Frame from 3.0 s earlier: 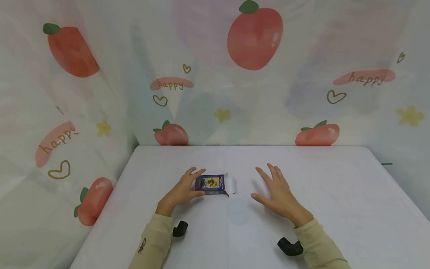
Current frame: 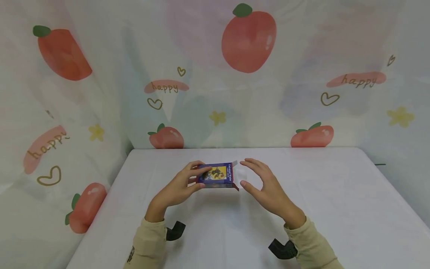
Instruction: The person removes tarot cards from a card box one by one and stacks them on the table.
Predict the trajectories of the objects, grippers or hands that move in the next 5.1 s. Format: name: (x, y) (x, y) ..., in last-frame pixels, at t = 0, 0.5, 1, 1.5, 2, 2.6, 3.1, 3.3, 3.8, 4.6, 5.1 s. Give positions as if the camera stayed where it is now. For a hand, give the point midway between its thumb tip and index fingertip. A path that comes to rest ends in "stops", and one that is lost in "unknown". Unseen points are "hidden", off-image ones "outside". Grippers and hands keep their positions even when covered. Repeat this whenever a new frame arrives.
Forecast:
tarot card with an orange wheel: hidden hidden hidden hidden (237, 174) (239, 174) (240, 173) (240, 173) (239, 172) (243, 170) (247, 167)
right hand: (247, 172) (244, 177) (244, 178) (244, 178) (244, 180) (249, 178) (253, 176) (255, 175) (258, 173) (263, 169) (267, 166)

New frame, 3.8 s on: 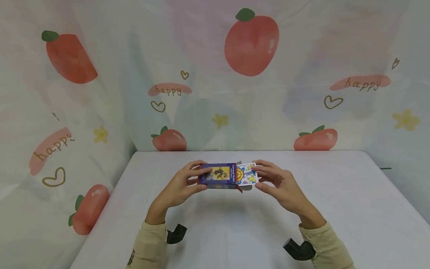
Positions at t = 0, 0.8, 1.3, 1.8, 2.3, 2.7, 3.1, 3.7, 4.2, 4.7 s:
tarot card with an orange wheel: (242, 175) (245, 172) (249, 170) (257, 166) (268, 164) (273, 166) (273, 171) (271, 176) (270, 182) (269, 185)
right hand: (261, 176) (266, 172) (269, 169) (275, 163) (282, 159) (285, 158) (283, 159) (281, 168) (280, 175) (279, 180)

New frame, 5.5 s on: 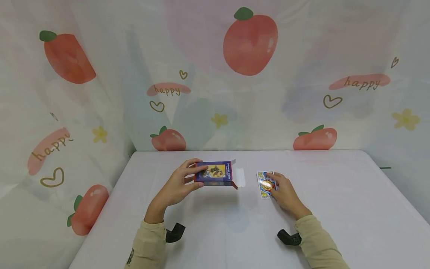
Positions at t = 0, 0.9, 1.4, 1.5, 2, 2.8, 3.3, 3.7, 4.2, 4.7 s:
purple tarot card box: (214, 173) (214, 173) (213, 173) (213, 173) (215, 175) (220, 178) stops
left hand: (214, 175) (213, 175) (213, 175) (214, 175) (215, 176) (220, 179) stops
right hand: (277, 182) (277, 182) (276, 176) (275, 174) (268, 170) (252, 177) (247, 179) stops

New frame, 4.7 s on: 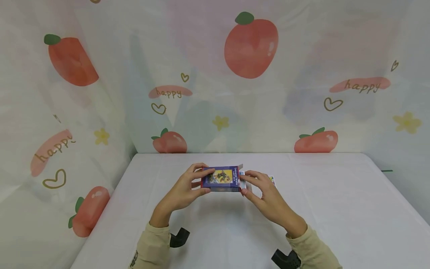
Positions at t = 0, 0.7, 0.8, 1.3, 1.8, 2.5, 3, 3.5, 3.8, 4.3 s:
pale blue tarot card with a knight: (242, 177) (243, 178) (243, 178) (243, 177) (243, 176) (245, 173) (248, 171) (258, 168) (268, 168) (275, 167)
right hand: (248, 183) (250, 183) (251, 183) (253, 181) (255, 179) (260, 175) (267, 171) (280, 165) (287, 163) (289, 162)

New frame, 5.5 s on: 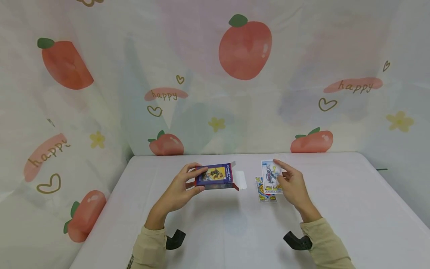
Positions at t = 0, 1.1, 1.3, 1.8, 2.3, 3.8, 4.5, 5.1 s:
pale blue tarot card with a knight: (272, 177) (268, 185) (267, 186) (266, 187) stops
right hand: (283, 167) (279, 179) (278, 180) (277, 182) (276, 183) (276, 178) (270, 172) (263, 173)

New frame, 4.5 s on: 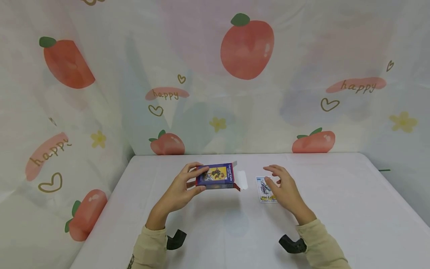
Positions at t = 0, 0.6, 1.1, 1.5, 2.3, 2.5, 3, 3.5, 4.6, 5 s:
right hand: (272, 172) (264, 173) (258, 176) (250, 180) (248, 183) (247, 184) (248, 183) (249, 182) (256, 177) (260, 175)

